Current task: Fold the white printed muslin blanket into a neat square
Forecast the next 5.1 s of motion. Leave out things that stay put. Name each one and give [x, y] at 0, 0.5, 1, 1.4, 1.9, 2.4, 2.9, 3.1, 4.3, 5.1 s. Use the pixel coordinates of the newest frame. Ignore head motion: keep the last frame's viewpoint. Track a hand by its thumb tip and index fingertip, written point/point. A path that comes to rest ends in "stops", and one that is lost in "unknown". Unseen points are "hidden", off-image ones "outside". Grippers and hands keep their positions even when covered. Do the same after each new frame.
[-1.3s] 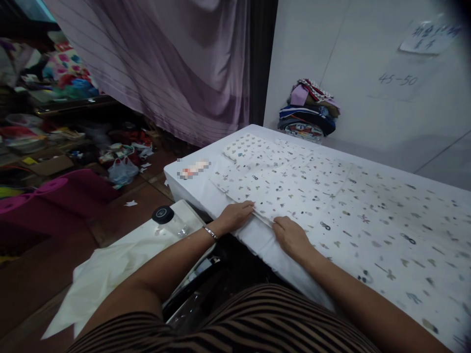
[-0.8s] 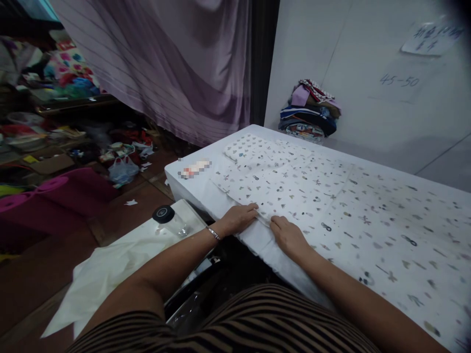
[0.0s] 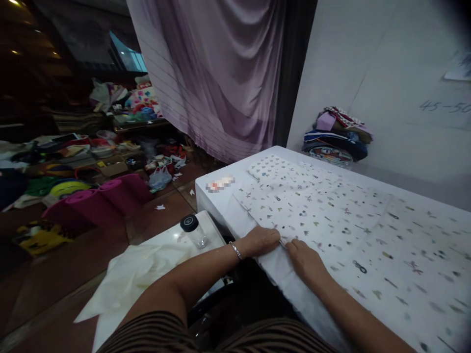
left hand: [276, 243]/[274, 243] [264, 229]/[267, 230] [261, 229]/[265, 226] [255, 222]/[258, 221] [253, 219]/[256, 217] [245, 217]/[250, 216] [245, 213]/[249, 211] [242, 209]/[247, 207] [237, 205]/[242, 203] [233, 202]/[235, 203]
right hand: [293, 252]/[287, 252] [293, 248]/[284, 241] [286, 242]/[278, 238] [283, 240]/[273, 226] [279, 237]/[265, 226] [275, 234]/[267, 230] [270, 231]/[265, 232] [269, 230]/[265, 231] [263, 227]/[259, 227] [261, 225]/[250, 214]

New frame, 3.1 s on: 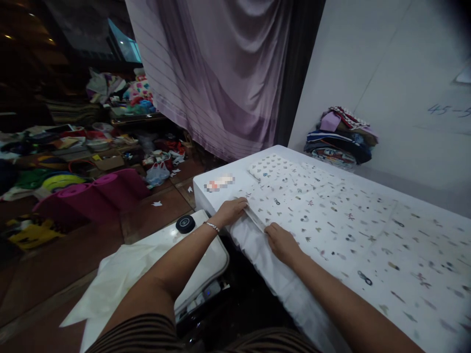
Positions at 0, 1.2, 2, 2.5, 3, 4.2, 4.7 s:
white printed muslin blanket: [372, 241] [373, 239] [372, 238] [373, 238] [384, 243] hidden hidden
left hand: [242, 211]/[247, 209] [237, 206]/[242, 205] [232, 203]/[234, 204] [235, 200]/[233, 209] [240, 198]/[237, 204] unknown
right hand: [270, 235]/[265, 235] [263, 231]/[259, 231] [261, 229]/[250, 217] [259, 226]/[251, 217] [258, 227]/[253, 220] [303, 279]/[304, 252] [322, 288]/[326, 262]

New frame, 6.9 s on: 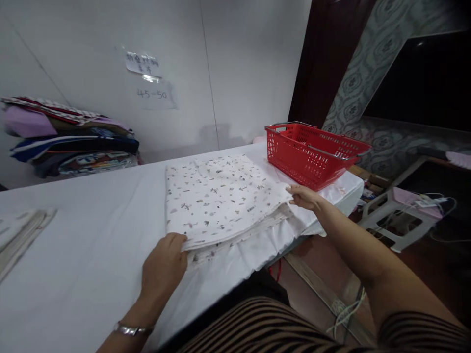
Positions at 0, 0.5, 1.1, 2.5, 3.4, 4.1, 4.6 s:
left hand: [180, 251]/[188, 243] [173, 263]/[184, 254] [229, 244]/[227, 235] [280, 212]/[280, 211] [227, 239]/[236, 239] [168, 265]/[175, 254] [171, 271]/[169, 262]
right hand: [283, 194]/[287, 195] [281, 205]/[290, 205] [287, 209]/[290, 206] [283, 206]/[280, 198] [290, 209]/[288, 203] [291, 215]/[290, 211] [287, 215]/[289, 214]

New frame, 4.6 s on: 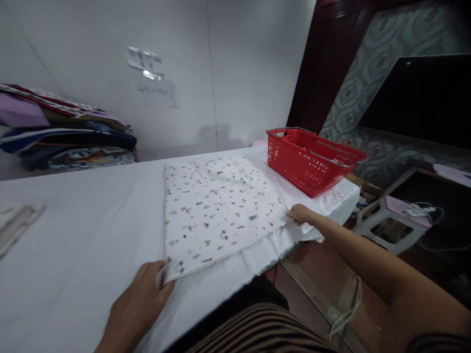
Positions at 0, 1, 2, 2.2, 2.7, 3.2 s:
white printed muslin blanket: [221, 206] [223, 205] [216, 114] [196, 88] [196, 186] [172, 215]
left hand: [169, 275]/[166, 265] [159, 269]/[158, 255] [110, 18]/[109, 42] outside/[45, 42] [98, 239]/[111, 236] [36, 271]/[48, 260]
right hand: [287, 220]/[289, 219] [289, 210]/[287, 204] [280, 109]/[273, 109] [272, 111]/[267, 109] [253, 202]/[252, 202] [216, 261]/[214, 256]

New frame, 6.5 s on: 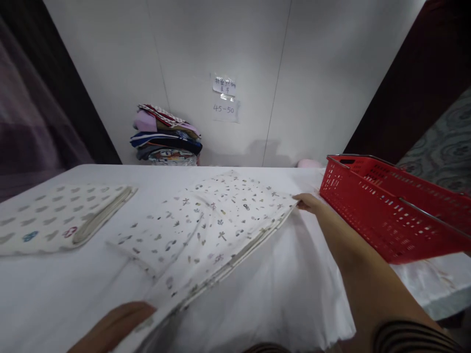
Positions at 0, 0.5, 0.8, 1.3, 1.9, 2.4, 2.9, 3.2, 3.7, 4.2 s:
white printed muslin blanket: [213, 226] [222, 237] [221, 162] [235, 196] [232, 218] [230, 220] [233, 217] stops
right hand: [290, 198]/[295, 198] [332, 189]/[332, 185] [323, 125]/[325, 124] [316, 212]/[319, 208] [308, 253]/[311, 253] [272, 259]/[266, 257] [262, 252]/[258, 253] stops

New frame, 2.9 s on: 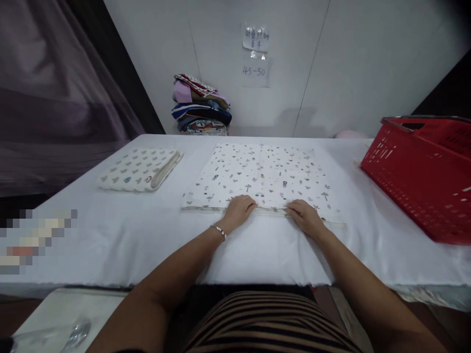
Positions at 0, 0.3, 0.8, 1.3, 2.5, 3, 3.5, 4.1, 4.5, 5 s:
left hand: [255, 205]/[256, 208] [258, 208]/[262, 212] [263, 208]/[264, 213] [265, 208]/[268, 209] [266, 211]/[267, 213] [262, 209]/[261, 210] [265, 213]/[264, 210] [256, 210]/[263, 211] [264, 212]/[264, 213] [262, 211]/[264, 213]

